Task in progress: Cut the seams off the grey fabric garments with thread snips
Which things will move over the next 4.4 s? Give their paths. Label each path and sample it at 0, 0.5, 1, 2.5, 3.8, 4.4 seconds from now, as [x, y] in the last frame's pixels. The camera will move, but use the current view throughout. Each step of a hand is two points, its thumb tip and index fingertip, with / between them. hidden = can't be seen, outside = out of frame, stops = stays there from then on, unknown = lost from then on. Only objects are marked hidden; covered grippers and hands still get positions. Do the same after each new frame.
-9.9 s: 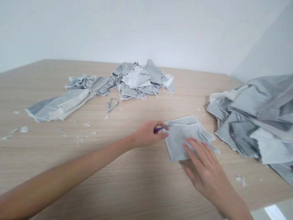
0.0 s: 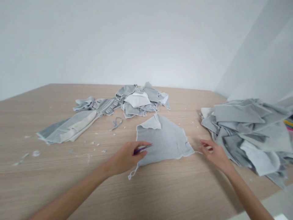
purple thread snips: [142, 149] hidden hidden [193, 156] [183, 173] [175, 184]
white seam thread: [198, 152] [198, 152] [201, 154] [202, 155] [242, 156] [236, 177]
right hand: [198, 146]/[197, 142] [199, 156]/[195, 154] [203, 158]/[198, 156] [204, 160]/[202, 159] [244, 147]/[247, 144] [238, 174]/[240, 167]

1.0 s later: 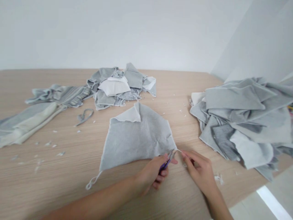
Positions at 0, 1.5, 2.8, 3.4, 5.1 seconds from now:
purple thread snips: hidden [172, 155] [152, 182] [142, 196] outside
white seam thread: [181, 152] [182, 155] [230, 157] [221, 176] hidden
right hand: [184, 157]/[179, 155] [185, 159]/[182, 159] [234, 147]/[238, 142] [223, 174]/[226, 164] [137, 186]/[132, 181]

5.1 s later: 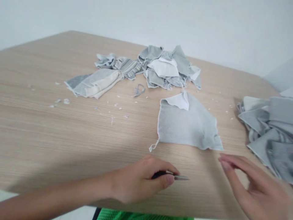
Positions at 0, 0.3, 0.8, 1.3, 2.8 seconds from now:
purple thread snips: [170, 176] [136, 144] [132, 130] [133, 133] [166, 136]
left hand: [175, 177]/[182, 178] [144, 147]/[151, 142] [137, 132]/[143, 128] [139, 134]/[145, 132] [167, 139]/[169, 128]
right hand: [211, 163]/[207, 158] [166, 150]/[158, 142] [160, 145]/[158, 145] [162, 147]/[156, 142] [181, 131]/[176, 136]

